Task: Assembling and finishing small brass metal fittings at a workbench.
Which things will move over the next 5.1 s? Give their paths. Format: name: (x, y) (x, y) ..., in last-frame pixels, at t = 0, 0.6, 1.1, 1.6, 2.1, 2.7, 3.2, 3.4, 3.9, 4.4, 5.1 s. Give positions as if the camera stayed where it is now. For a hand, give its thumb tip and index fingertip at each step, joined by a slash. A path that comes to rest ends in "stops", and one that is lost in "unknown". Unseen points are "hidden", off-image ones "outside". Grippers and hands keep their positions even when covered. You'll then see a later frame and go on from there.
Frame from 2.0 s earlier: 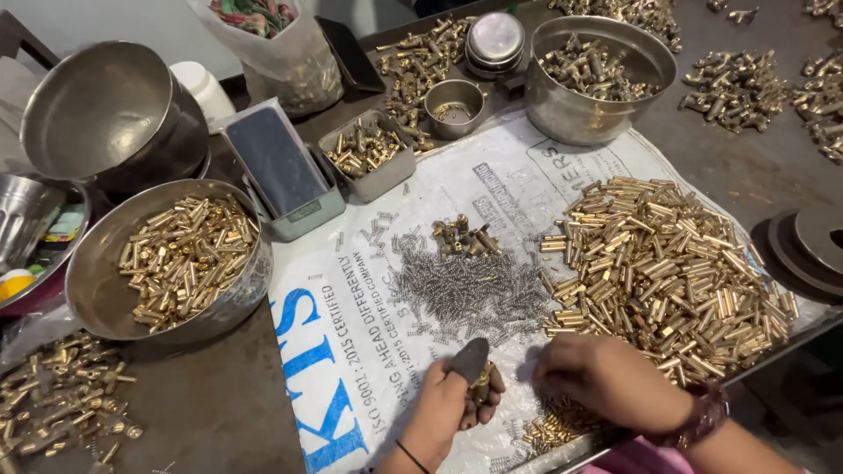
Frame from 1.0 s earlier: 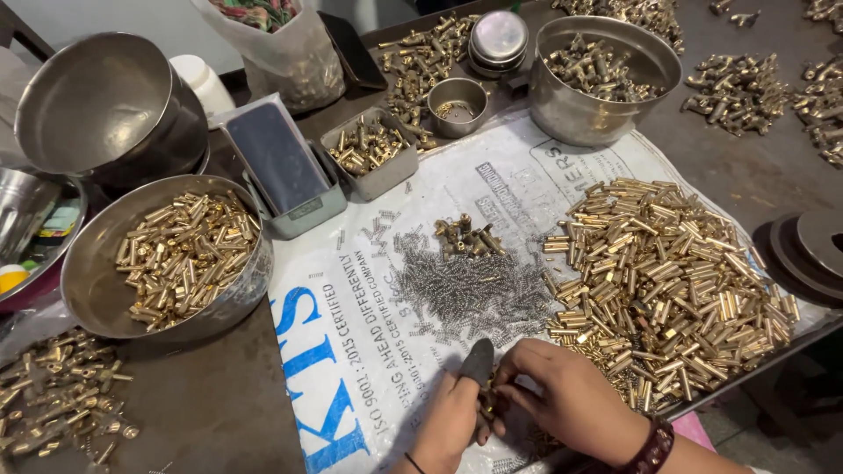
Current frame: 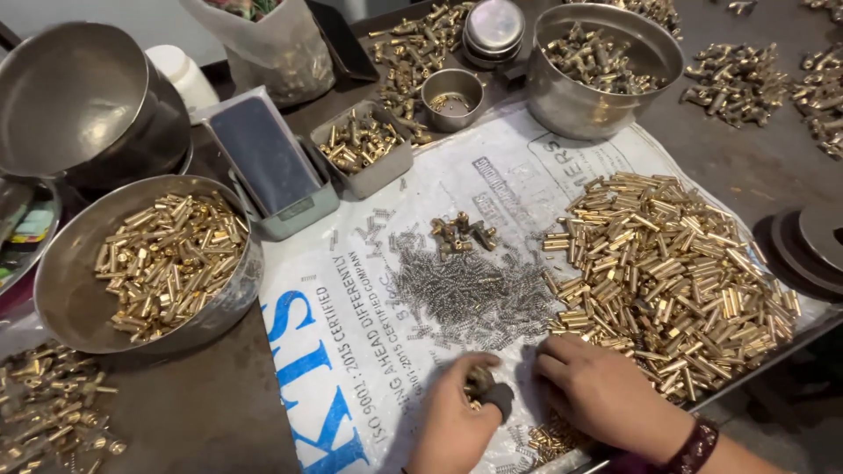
handful of brass fittings: (477, 384) (487, 381) (487, 383) (482, 383) (487, 378) (487, 430) (471, 403) (467, 400) (473, 402) (463, 407) (456, 371)
left hand: (498, 397)/(496, 366) (500, 402)/(513, 377) (504, 405)/(518, 389) (503, 396)/(517, 380) (500, 402)/(513, 379) (497, 394)/(510, 401) (465, 346)/(489, 396) (453, 346)/(485, 399) (458, 370)/(472, 383) (460, 349)/(482, 382) (482, 382)/(484, 367)
right hand: (546, 394)/(537, 372) (529, 325)/(526, 305) (549, 278)/(563, 269) (547, 283)/(546, 269) (522, 363)/(507, 351) (514, 390)/(500, 379) (544, 402)/(538, 388) (536, 389)/(531, 369) (491, 399)/(486, 378) (484, 228)/(484, 214) (479, 240)/(473, 231)

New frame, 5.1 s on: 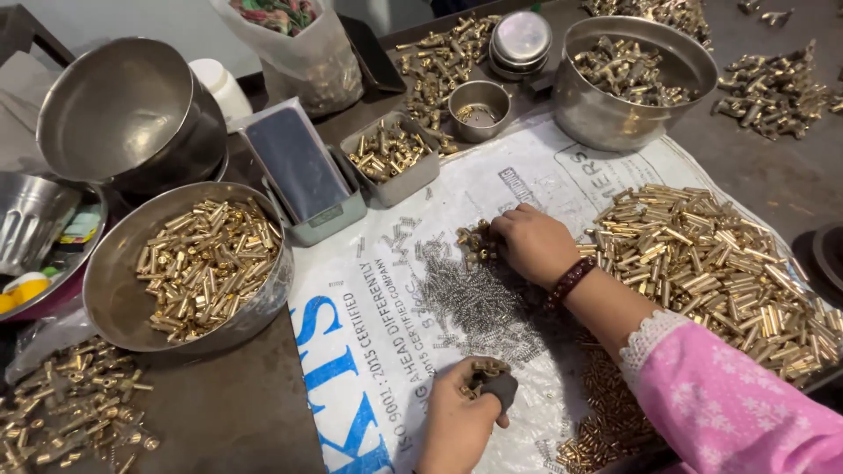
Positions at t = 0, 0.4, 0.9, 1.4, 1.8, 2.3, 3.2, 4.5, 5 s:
handful of brass fittings: (479, 377) (483, 383) (484, 380) (489, 376) (534, 366) (543, 356) (530, 368) (488, 386) (464, 348)
left hand: (505, 388)/(508, 373) (512, 387)/(511, 369) (511, 383)/(518, 366) (508, 390)/(521, 375) (546, 385)/(552, 353) (557, 320)/(574, 325) (516, 314)/(549, 344) (496, 334)/(512, 364) (462, 308)/(479, 292)
right hand: (503, 244)/(497, 235) (511, 372)/(503, 362) (586, 232)/(580, 221) (585, 266)/(578, 253) (573, 339)/(560, 332) (581, 313)/(572, 297) (592, 375)/(581, 353) (490, 238)/(494, 218) (553, 244)/(543, 222)

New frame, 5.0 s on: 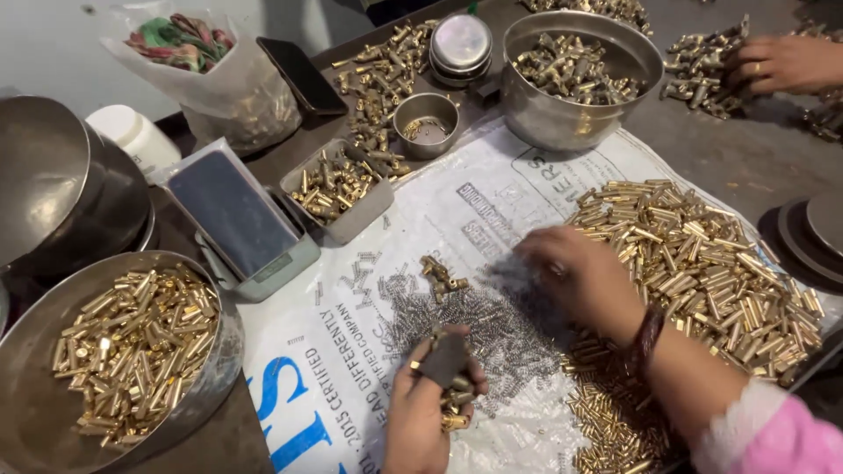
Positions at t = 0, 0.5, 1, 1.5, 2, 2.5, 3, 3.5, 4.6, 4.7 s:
handful of brass fittings: (454, 399) (514, 403) (519, 409) (491, 399) (498, 391) (515, 397) (515, 410) (509, 414) (500, 445) (497, 434)
left hand: (447, 354)/(463, 332) (555, 406)/(545, 406) (533, 427)/(535, 390) (523, 400)/(526, 381) (515, 408)/(521, 380) (529, 416)/(529, 392) (527, 433)/(536, 399) (532, 434)/(545, 407) (499, 388)/(525, 409) (492, 383)/(519, 408)
right hand: (535, 270)/(522, 248) (563, 311)/(559, 293) (559, 416)/(546, 402) (542, 403)/(510, 385) (560, 278)/(550, 268) (547, 372)/(526, 357) (564, 391)/(536, 363) (545, 408)/(529, 391) (568, 372)/(567, 353) (561, 382)/(551, 362)

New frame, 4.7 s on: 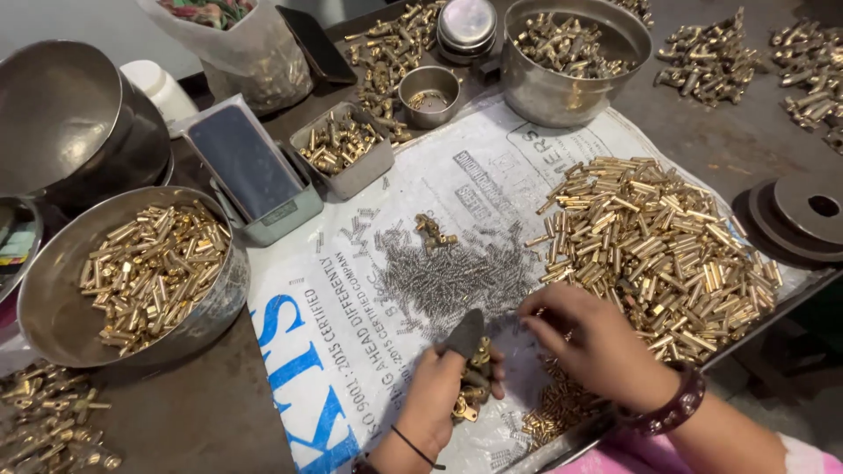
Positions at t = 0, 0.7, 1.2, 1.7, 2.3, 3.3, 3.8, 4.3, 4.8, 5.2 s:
handful of brass fittings: (473, 382) (473, 396) (450, 383) (423, 328) (61, 400) hidden hidden hidden hidden hidden
small handful of brass fittings: hidden hidden hidden hidden hidden (508, 345) (502, 353) (509, 364) (493, 375) (487, 371)
left hand: (471, 336)/(496, 360) (471, 347)/(488, 358) (451, 339)/(472, 338) (442, 335)/(436, 299) (92, 395)/(63, 391) (522, 364)/(532, 332) (523, 366)/(532, 357) (521, 383)/(525, 361) (499, 338)/(515, 361) (483, 327)/(502, 362)
right hand: (533, 333)/(526, 316) (503, 381)/(502, 364) (440, 243)/(437, 225) (459, 300)/(456, 279) (532, 240)/(530, 232) (534, 328)/(531, 321) (543, 271)/(533, 254) (524, 342)/(520, 335) (550, 363)/(542, 346) (529, 357)/(525, 343)

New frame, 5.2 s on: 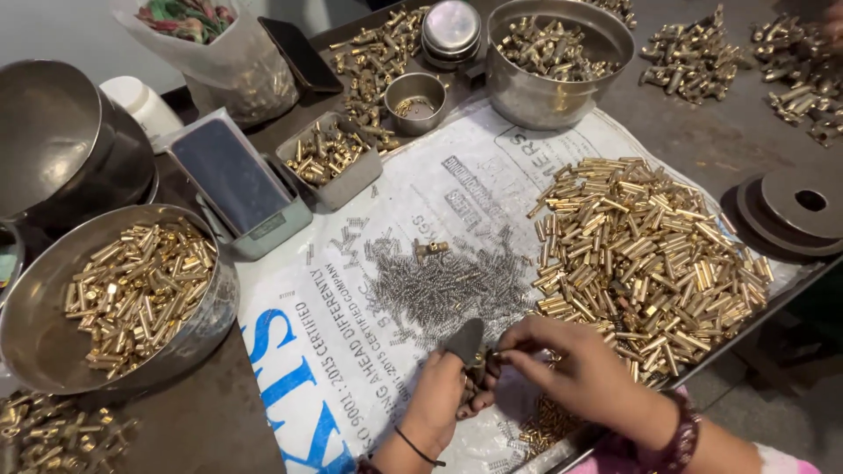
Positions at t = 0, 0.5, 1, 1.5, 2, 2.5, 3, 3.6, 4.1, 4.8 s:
small handful of brass fittings: (474, 378) (472, 388) (461, 384) (471, 362) (470, 362) (473, 376) (463, 362) (464, 402) (460, 383) (461, 375)
brass fitting: (431, 248) (431, 248) (425, 249) (474, 229) (476, 357) hidden hidden hidden hidden hidden
left hand: (468, 334)/(488, 368) (467, 346)/(487, 368) (458, 339)/(481, 370) (499, 374)/(498, 354) (495, 373)/(496, 356) (507, 378)/(498, 365) (492, 368)/(499, 360) (475, 374)/(489, 375) (457, 353)/(481, 378) (452, 345)/(473, 373)
right hand: (513, 362)/(509, 349) (493, 373)/(490, 356) (433, 259)/(430, 246) (475, 234)/(465, 225) (495, 358)/(492, 344) (504, 314)/(498, 305) (514, 248)/(509, 241) (490, 369)/(481, 356) (544, 376)/(529, 357) (548, 294)/(543, 282)

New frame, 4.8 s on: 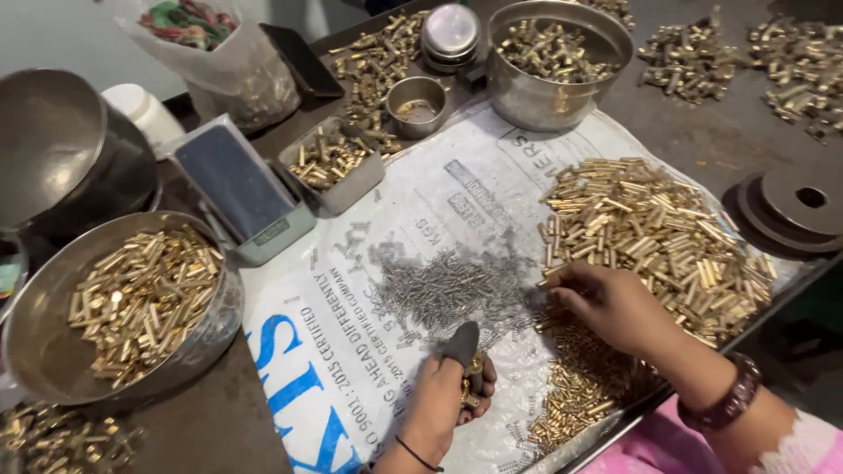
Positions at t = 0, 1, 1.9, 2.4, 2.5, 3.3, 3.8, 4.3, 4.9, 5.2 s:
dented steel bowl: (558, 65) (558, 65) (558, 65) (558, 65) (558, 65) (548, 136) (519, 130) (512, 193) (518, 247) (562, 207)
heap of brass fittings: (553, 53) (553, 53) (553, 53) (553, 53) (553, 53) (541, 168) (521, 194) (520, 235) (517, 300) (516, 341)
left hand: (465, 349)/(487, 377) (456, 341)/(479, 363) (429, 330)/(467, 366) unknown
right hand: (560, 297)/(554, 285) (493, 375)/(491, 360) (505, 382)/(500, 373) (530, 245)/(525, 211) (533, 169)/(540, 116) (605, 189)/(610, 155) (610, 118)/(592, 101) (608, 144)/(576, 107) (534, 356)/(574, 276) (589, 325)/(679, 198)

